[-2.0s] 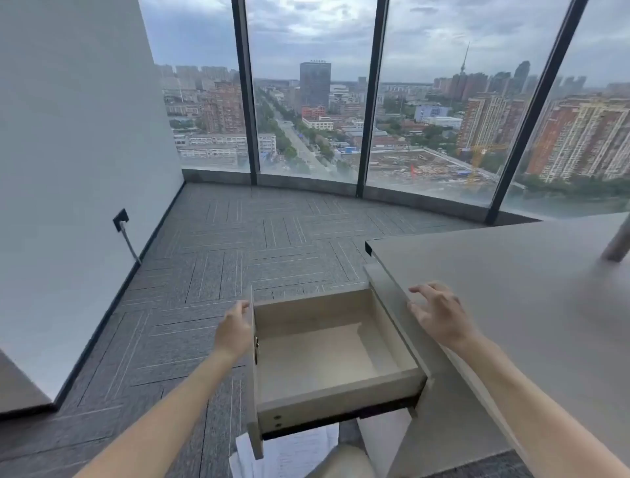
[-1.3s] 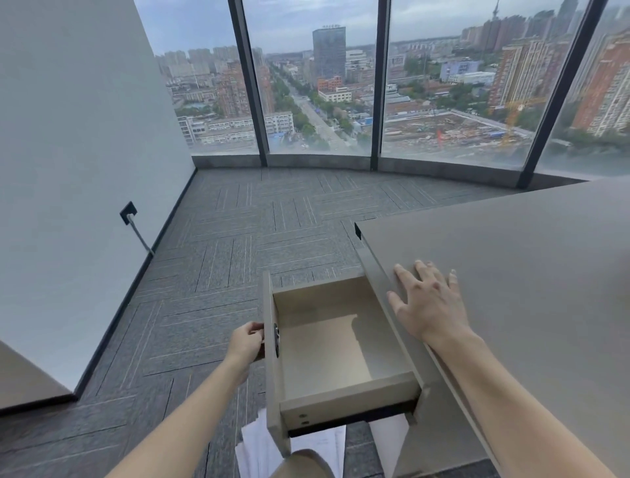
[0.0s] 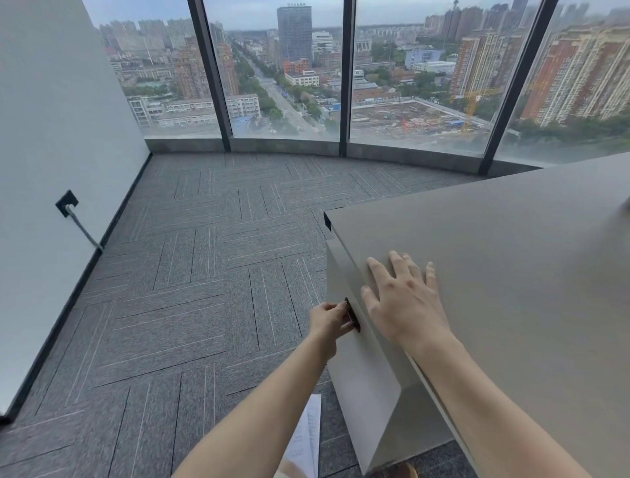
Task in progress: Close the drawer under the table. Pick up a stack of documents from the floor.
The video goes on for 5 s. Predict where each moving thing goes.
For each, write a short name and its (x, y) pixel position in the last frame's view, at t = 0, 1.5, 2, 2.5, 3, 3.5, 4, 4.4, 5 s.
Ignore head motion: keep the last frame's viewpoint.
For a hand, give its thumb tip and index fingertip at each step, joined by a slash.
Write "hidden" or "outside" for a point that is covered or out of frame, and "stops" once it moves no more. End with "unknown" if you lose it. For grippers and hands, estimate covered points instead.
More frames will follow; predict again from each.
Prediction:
stack of printed white documents: (304, 436) (304, 436) (304, 436) (304, 436) (304, 436) (304, 436) (266, 452) (257, 456) (259, 456)
left hand: (349, 304)/(348, 309) (301, 320)/(303, 329) (184, 355)/(189, 362) (133, 415)/(133, 417) (164, 426)/(171, 420) (209, 464)/(208, 463) outside outside (232, 469)/(225, 467)
right hand: (366, 283)/(371, 254) (367, 297)/(375, 268) (268, 362)/(284, 320) (217, 390)/(239, 355) (228, 391)/(240, 380) (265, 436)/(273, 430) (288, 442)/(304, 419) (279, 449)/(289, 425) (276, 447)/(292, 424)

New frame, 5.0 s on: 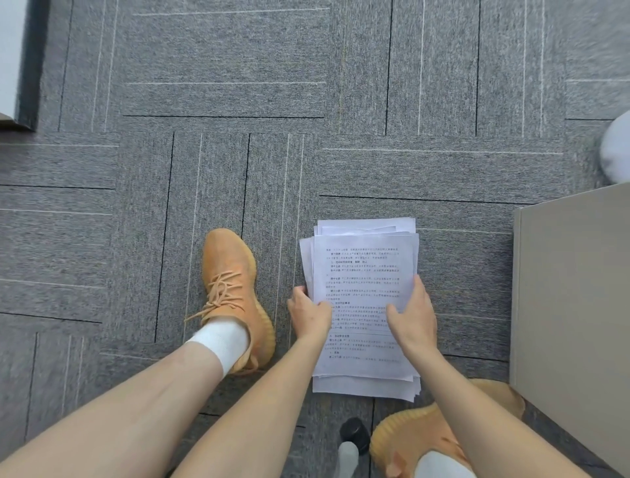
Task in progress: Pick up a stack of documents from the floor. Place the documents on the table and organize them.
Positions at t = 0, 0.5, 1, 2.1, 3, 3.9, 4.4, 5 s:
stack of printed white documents: (362, 307) (361, 311) (364, 314) (438, 274) hidden hidden hidden hidden
left hand: (321, 305)/(309, 292) (325, 305)/(313, 293) (323, 306)/(319, 297) (323, 264)/(364, 209) unknown
right hand: (390, 305)/(418, 278) (395, 306)/(422, 290) (401, 311)/(412, 299) (564, 260)/(548, 240) unknown

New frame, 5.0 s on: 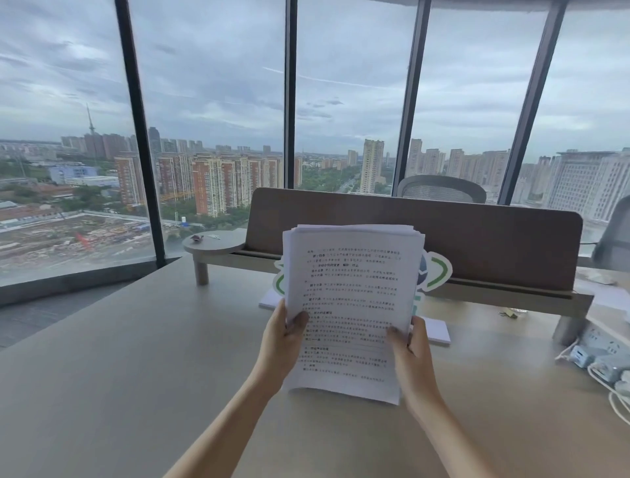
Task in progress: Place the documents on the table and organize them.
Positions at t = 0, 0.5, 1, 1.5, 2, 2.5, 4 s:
stack of printed white documents: (351, 311) (348, 312) (343, 305) (314, 304) (220, 324) (173, 326) (165, 317)
left hand: (304, 315)/(308, 296) (303, 316)/(304, 291) (294, 327)/(299, 310) (269, 338)/(274, 327) (167, 353)/(174, 355) (120, 342)/(136, 339) (119, 314)/(122, 313)
right hand: (389, 327)/(391, 319) (387, 298)/(390, 285) (377, 322)/(375, 308) (349, 328)/(348, 313) (266, 329)/(251, 321) (215, 330)/(204, 324) (194, 323)/(194, 324)

